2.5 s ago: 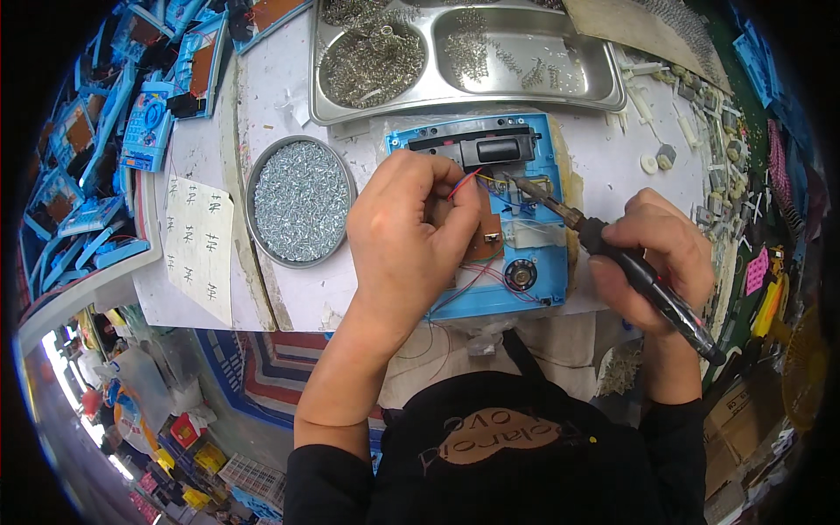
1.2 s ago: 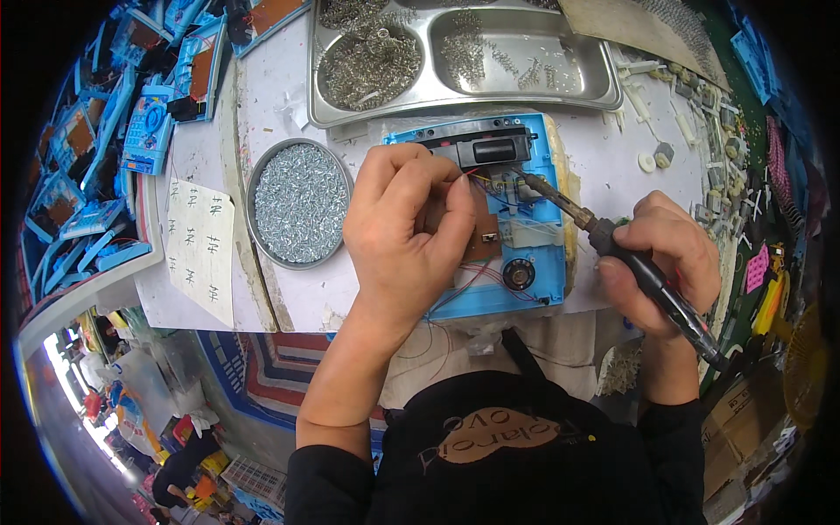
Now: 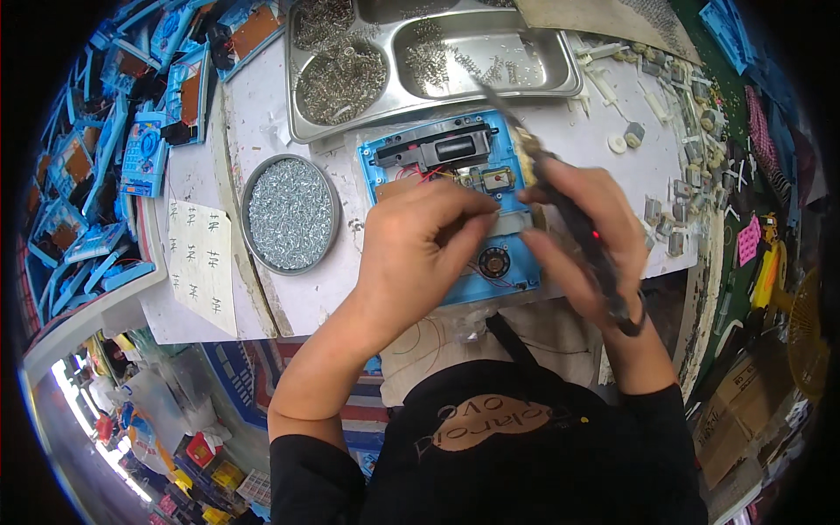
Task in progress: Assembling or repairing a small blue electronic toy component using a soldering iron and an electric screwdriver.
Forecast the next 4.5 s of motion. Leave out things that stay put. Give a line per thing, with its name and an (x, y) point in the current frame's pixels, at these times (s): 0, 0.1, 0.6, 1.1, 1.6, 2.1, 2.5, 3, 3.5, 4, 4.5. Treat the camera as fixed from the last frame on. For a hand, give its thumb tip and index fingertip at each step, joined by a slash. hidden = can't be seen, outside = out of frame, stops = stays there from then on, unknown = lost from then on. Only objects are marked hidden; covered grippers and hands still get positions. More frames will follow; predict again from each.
black-handled soldering iron: (562, 203) (541, 191) (560, 219) (612, 301) (600, 304) (626, 301) (611, 298) (603, 295) (641, 243) (798, 314) hidden
left hand: (483, 220)/(482, 212) (485, 224)/(484, 216) (474, 222)/(478, 213) (479, 250)/(479, 237) (471, 251)/(484, 237) (471, 251)/(481, 237) (469, 254)/(483, 243) (470, 255)/(480, 244) (473, 263)/(480, 243) (469, 255)/(478, 230) (457, 254)/(461, 242)
right hand: (533, 229)/(538, 165) (512, 216)/(512, 149) (529, 228)/(536, 174) (585, 302)/(592, 280) (576, 301)/(579, 284) (605, 305)/(618, 281) (588, 301)/(593, 279) (579, 301)/(585, 275) (630, 271)/(643, 211) (805, 308)/(804, 314) (771, 235)/(764, 210)

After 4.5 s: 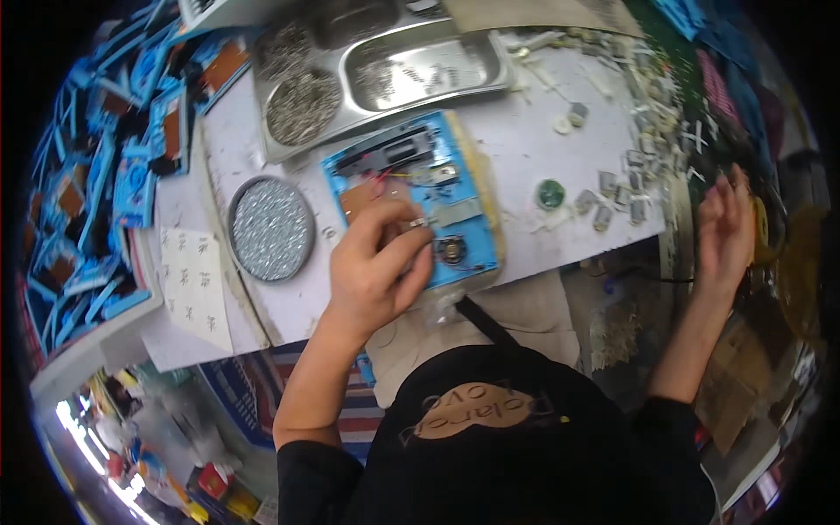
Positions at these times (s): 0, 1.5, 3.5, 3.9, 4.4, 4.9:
blue plastic back cover: hidden hidden (673, 36) (371, 190) (410, 211) (409, 210)
left hand: (423, 246)/(424, 234) (412, 252)/(409, 235) (425, 169)/(414, 120) (335, 207)/(334, 169) (384, 219)/(332, 166) (389, 244)/(347, 201)
right hand: (739, 188)/(730, 166) (455, 167)/(485, 161) unknown

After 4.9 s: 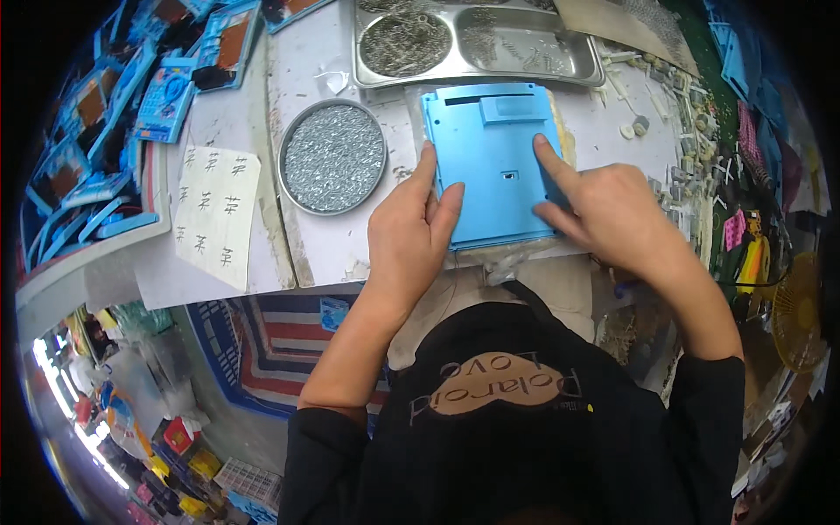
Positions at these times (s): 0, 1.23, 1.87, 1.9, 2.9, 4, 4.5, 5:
left hand: (459, 196)/(423, 146) (335, 167)/(331, 166) (374, 187)/(368, 191) (380, 188)/(373, 192) (472, 178)/(471, 173) (425, 153)/(425, 149) (543, 215)/(542, 215) (540, 224)/(555, 222)
right hand: (549, 208)/(540, 140) (379, 139)/(373, 129) (537, 81)/(543, 73) (543, 84)/(550, 77) (541, 162)/(537, 142) (540, 93)/(543, 86) (564, 203)/(553, 179) (560, 223)/(558, 200)

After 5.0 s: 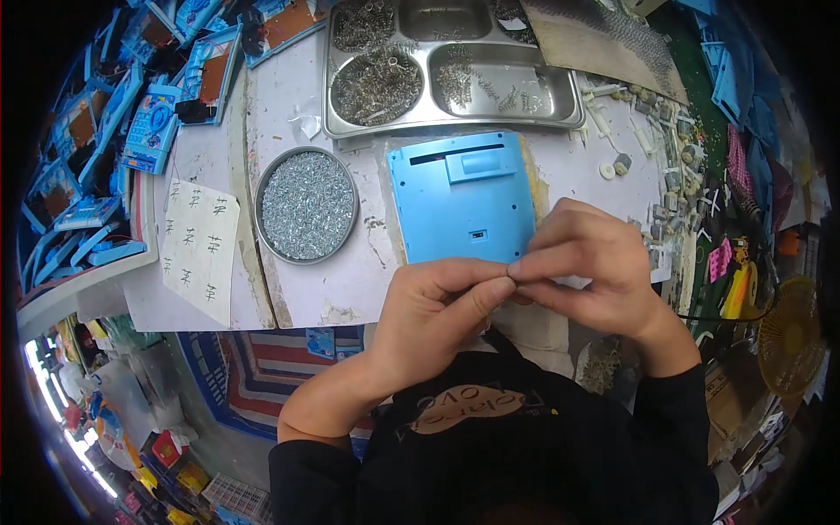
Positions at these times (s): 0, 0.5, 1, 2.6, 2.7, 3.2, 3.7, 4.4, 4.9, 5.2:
grey electric screwdriver: outside outside hidden hidden hidden hidden hidden (699, 155) (694, 184) (706, 269)
left hand: (503, 287)/(521, 281) (489, 266)/(512, 255) (413, 226)/(412, 241) (497, 267)/(518, 251) (495, 273)/(517, 253) (297, 204)/(288, 205) (398, 213)/(385, 212) (480, 238)/(476, 231) (313, 201)/(305, 197) (295, 191)/(288, 197)
right hand: (524, 286)/(520, 268) (530, 280)/(518, 252) (544, 213)/(549, 196) (549, 147)/(554, 144) (551, 161)/(554, 156) (507, 138)/(514, 132) unknown

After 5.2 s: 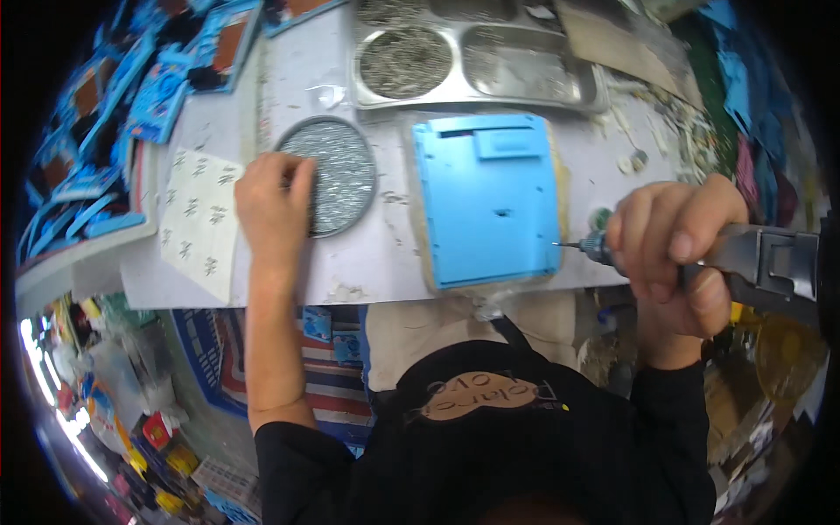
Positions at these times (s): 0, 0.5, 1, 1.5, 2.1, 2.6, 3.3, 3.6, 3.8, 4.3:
grey electric screwdriver: (722, 262) (697, 332) (691, 337) (717, 322) (683, 227) (664, 64) (612, 90) (559, 71) (571, 45) outside
left hand: (308, 162)/(301, 167) (408, 196)/(406, 188) (502, 224)/(502, 217) (506, 226)/(503, 221) (507, 218)/(510, 208) (505, 218)/(506, 209) (439, 204)/(437, 203) (418, 211)/(415, 207) (394, 221)/(395, 207) (349, 224)/(341, 231)
right hand: (710, 302)/(686, 238) (618, 348)/(632, 310) (600, 345)/(621, 320) (617, 340)/(633, 306) (581, 238)/(607, 214) (571, 67)/(580, 79) (563, 186)/(544, 135) (458, 175)/(469, 118) (438, 139)/(459, 98) (426, 1)/(418, 13)

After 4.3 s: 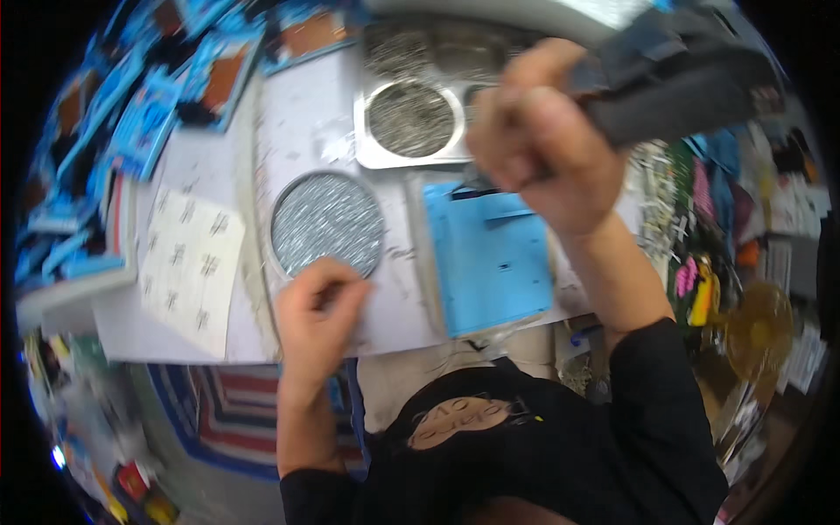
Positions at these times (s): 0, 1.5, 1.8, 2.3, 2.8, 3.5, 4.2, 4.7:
grey electric screwdriver: (637, 98) (585, 183) (603, 309) (569, 319) (565, 347) (599, 406) (681, 360) (700, 218)
left hand: (359, 282)/(351, 289) (460, 284)/(460, 280) (445, 290)/(448, 281) (336, 250)/(325, 240) (364, 274)/(353, 269) (449, 335)/(458, 304) (453, 317)/(477, 274) (475, 286)/(502, 254)
right hand: (508, 101)/(483, 101) (478, 206)/(482, 189) (619, 353)/(550, 290) (479, 358)/(489, 298) (434, 353)/(458, 336) (552, 450)/(534, 369) (593, 391)/(582, 346) (651, 212)/(639, 201)

